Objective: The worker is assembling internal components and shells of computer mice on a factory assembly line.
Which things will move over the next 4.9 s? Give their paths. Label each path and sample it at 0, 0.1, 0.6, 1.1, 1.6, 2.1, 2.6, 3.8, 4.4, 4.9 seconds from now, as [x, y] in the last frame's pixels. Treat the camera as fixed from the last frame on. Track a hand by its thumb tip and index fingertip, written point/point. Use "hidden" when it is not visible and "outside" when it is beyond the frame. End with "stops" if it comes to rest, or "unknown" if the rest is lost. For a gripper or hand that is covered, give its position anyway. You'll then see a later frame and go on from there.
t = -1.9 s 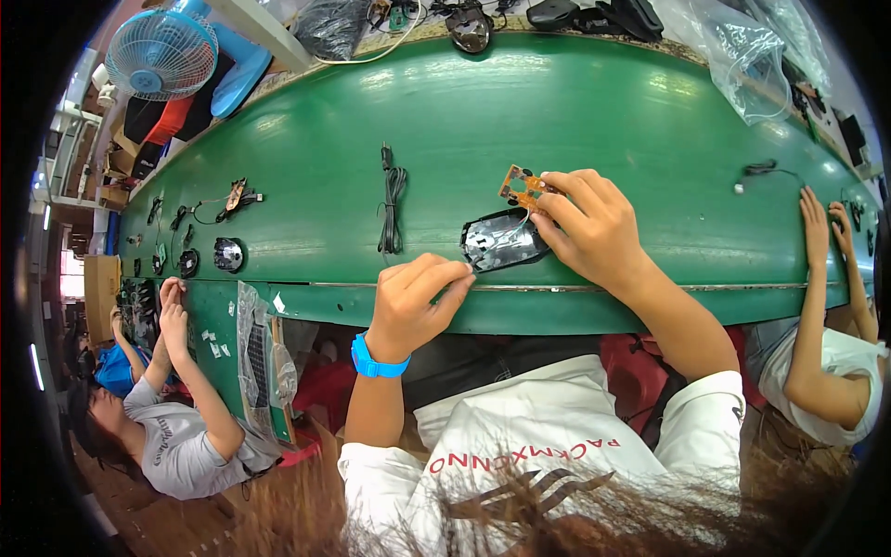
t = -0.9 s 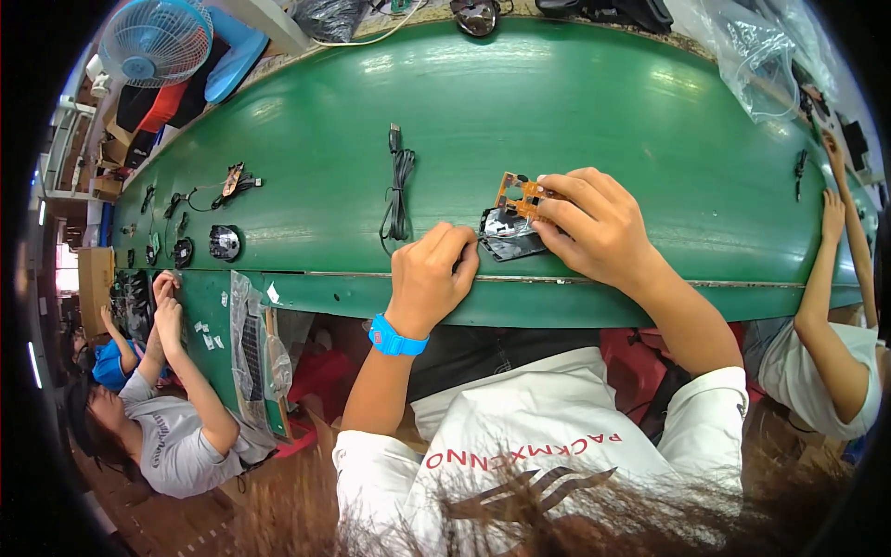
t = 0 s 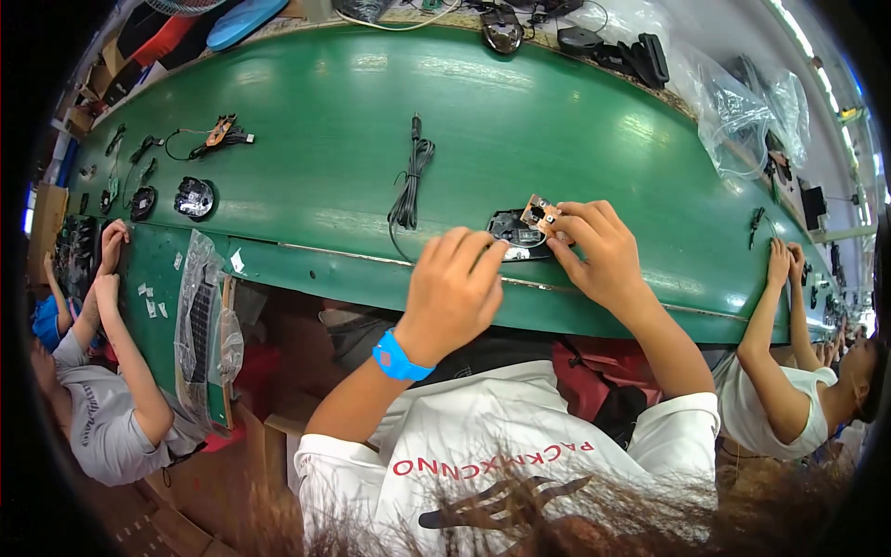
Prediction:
orange and green circuit board with USB cable: [540, 214] [539, 215] [544, 225] [532, 235] [535, 238] [540, 242] [546, 243] [564, 243] [564, 248] [571, 248]
black mouse bottom shell: [521, 234] [521, 234] [532, 237] [535, 240] [539, 243] [544, 245] [552, 245] [566, 245] [569, 248] [575, 248]
left hand: [493, 273]/[504, 248] [498, 277]/[511, 246] [514, 283]/[521, 249] [505, 285]/[522, 255] [506, 287]/[526, 260] [497, 294]/[522, 268] [508, 288]/[531, 262] [520, 278]/[545, 261] [533, 280]/[551, 263] [532, 277]/[554, 264]
right hand: [556, 239]/[559, 225] [559, 239]/[555, 228] [566, 246]/[554, 233] [552, 259]/[538, 243] [561, 263]/[541, 247] [565, 273]/[545, 253] [564, 273]/[549, 253] [585, 269]/[580, 253] [579, 286]/[568, 273] [588, 286]/[572, 269]

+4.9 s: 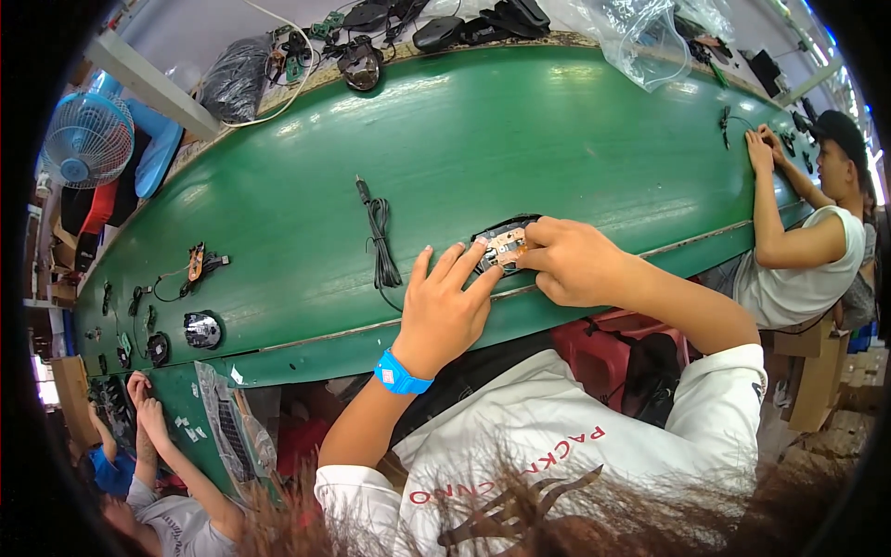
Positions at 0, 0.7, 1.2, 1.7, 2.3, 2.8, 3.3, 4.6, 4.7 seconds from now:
orange and green circuit board with USB cable: [504, 248] [510, 245] [518, 247] [522, 241] [550, 224] stops
black mouse bottom shell: [510, 245] [517, 243] [523, 244] [527, 239] [558, 223] stops
left hand: [483, 289]/[497, 269] [486, 286]/[501, 265] [488, 289]/[505, 267] [492, 289]/[510, 266] [467, 287]/[483, 257] [325, 165]/[320, 136] [320, 159]/[319, 128] [329, 159]/[326, 131] [332, 158]/[327, 130]
right hand: [543, 274]/[520, 264] [552, 244]/[532, 236] [562, 265]/[539, 253] [563, 266]/[540, 247] [531, 362]/[522, 356] [497, 424]/[495, 415] [520, 428]/[517, 415] [495, 377]/[487, 362] [495, 379]/[486, 365]

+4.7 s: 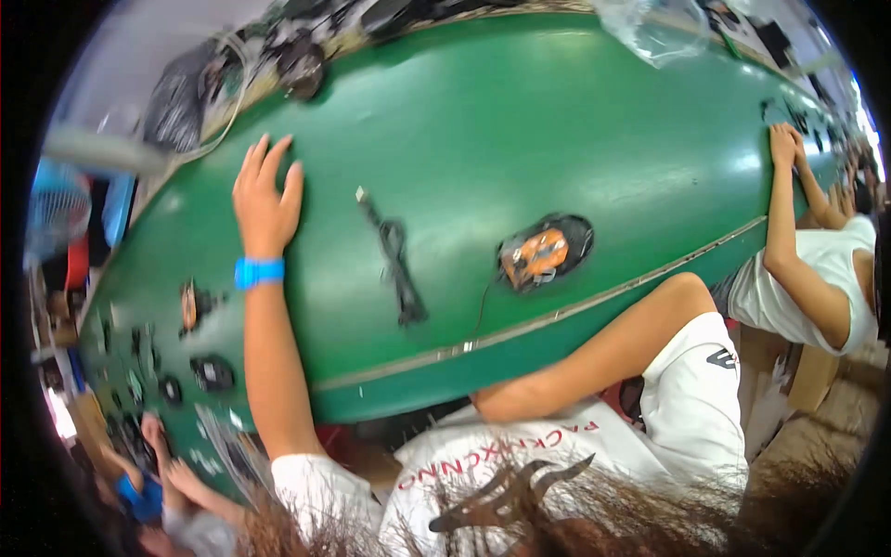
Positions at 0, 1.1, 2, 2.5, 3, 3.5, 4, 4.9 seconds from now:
left hand: [295, 167]/[285, 136] [345, 318]/[319, 290] [321, 291]/[294, 254] [289, 312]/[278, 293] [317, 324]/[318, 312] [426, 314]/[428, 300] [525, 403]/[521, 382] [382, 261]/[361, 221]
right hand: [496, 379]/[486, 365] [582, 249]/[545, 215] [602, 239]/[565, 211] [614, 212]/[587, 182] [637, 210]/[595, 167] [641, 237]/[607, 199] [618, 245]/[603, 233] [622, 245]/[629, 225]

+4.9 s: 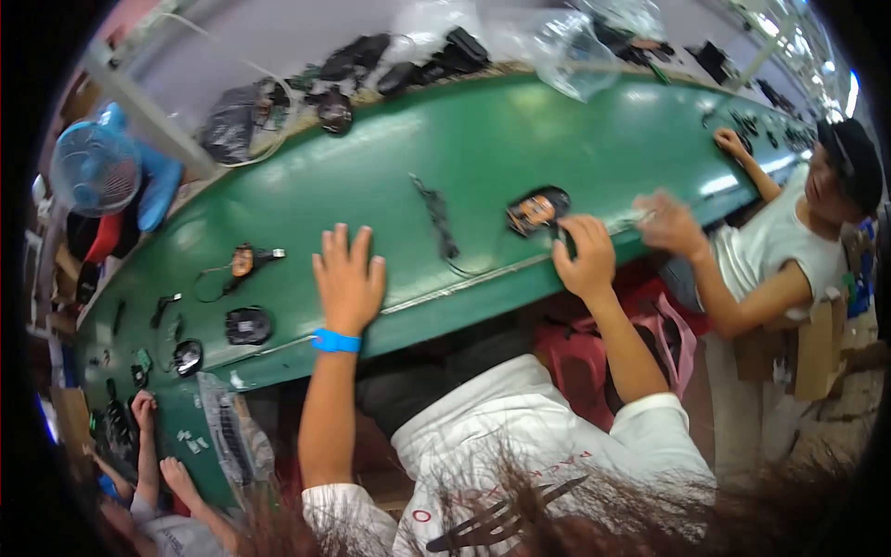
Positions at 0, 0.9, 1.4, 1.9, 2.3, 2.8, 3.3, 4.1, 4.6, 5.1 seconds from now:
left hand: [377, 261]/[364, 229] [409, 266]/[397, 238] [416, 273]/[405, 243] [422, 276]/[413, 246] [429, 276]/[421, 243] [418, 284]/[412, 251] [410, 283]/[408, 251] [415, 272]/[414, 242] [423, 277]/[424, 248] [420, 287]/[423, 257]
right hand: [565, 240]/[567, 222] [646, 235]/[631, 222] [681, 232]/[656, 228] [686, 246]/[661, 243] [580, 187]/[557, 185] [596, 304]/[585, 289] [600, 385]/[598, 371] [592, 428]/[596, 419] [573, 430]/[578, 423] [555, 407]/[558, 395]

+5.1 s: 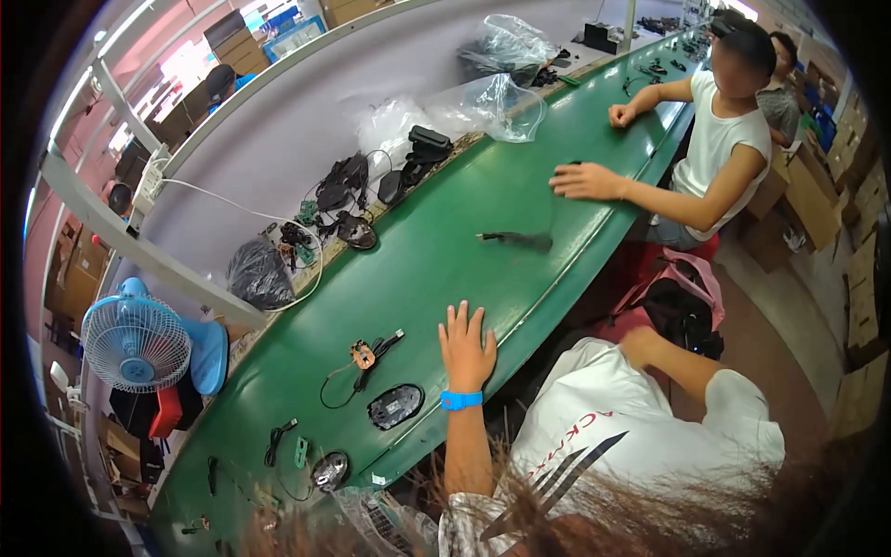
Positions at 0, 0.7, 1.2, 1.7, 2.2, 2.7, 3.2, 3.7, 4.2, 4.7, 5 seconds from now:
orange and green circuit board with USB cable: [363, 355] [363, 355] [363, 355] [363, 355] [363, 355] [363, 355] [363, 355] [363, 355] [363, 355] [355, 348] [358, 374]
left hand: [489, 333]/[480, 310] [485, 335]/[472, 306] [487, 345]/[472, 312] [490, 342]/[475, 309] [495, 326]/[482, 294] [510, 328]/[494, 294] [490, 339]/[485, 325] [444, 385]/[441, 380] [391, 350]/[373, 333] [363, 355]/[346, 345] [352, 379]/[336, 374]
right hand: [631, 374]/[628, 365] [563, 369]/[563, 326] [559, 349]/[549, 336] [562, 347]/[555, 326] [555, 336]/[552, 311] [581, 348]/[573, 327] [523, 354]/[513, 346] [543, 298]/[537, 292] [536, 302]/[529, 298] [527, 317]/[520, 311] [483, 353]/[471, 344]

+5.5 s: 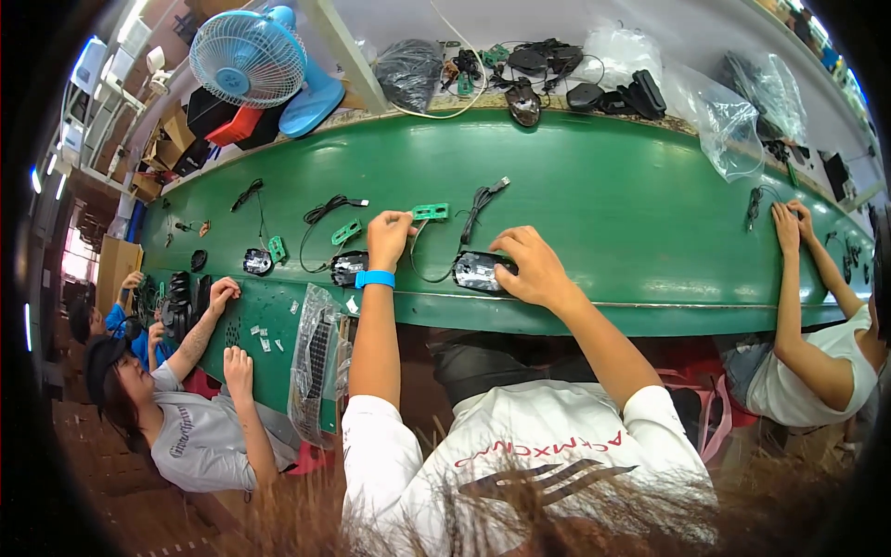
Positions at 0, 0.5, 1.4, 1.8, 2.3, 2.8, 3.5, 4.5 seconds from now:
orange and green circuit board with USB cable: [430, 212] [439, 195] [498, 262] [513, 270] [592, 266] [591, 249] [597, 240] [607, 263]
black mouse bottom shell: [484, 272] [486, 274] [497, 282] [578, 261] stops
left hand: [408, 214]/[399, 210] [437, 204]/[430, 204] [472, 280]/[469, 263] [480, 295]/[478, 278] [556, 292]/[560, 275] [544, 264]/[543, 248] [548, 263]/[543, 258] [562, 266]/[560, 263]
right hand: [500, 269]/[496, 250] [516, 265]/[513, 243] [503, 256]/[496, 231] [520, 257]/[514, 233] [599, 260]/[592, 240] [596, 257]/[592, 235] [595, 260]/[602, 243] [604, 280]/[610, 262]

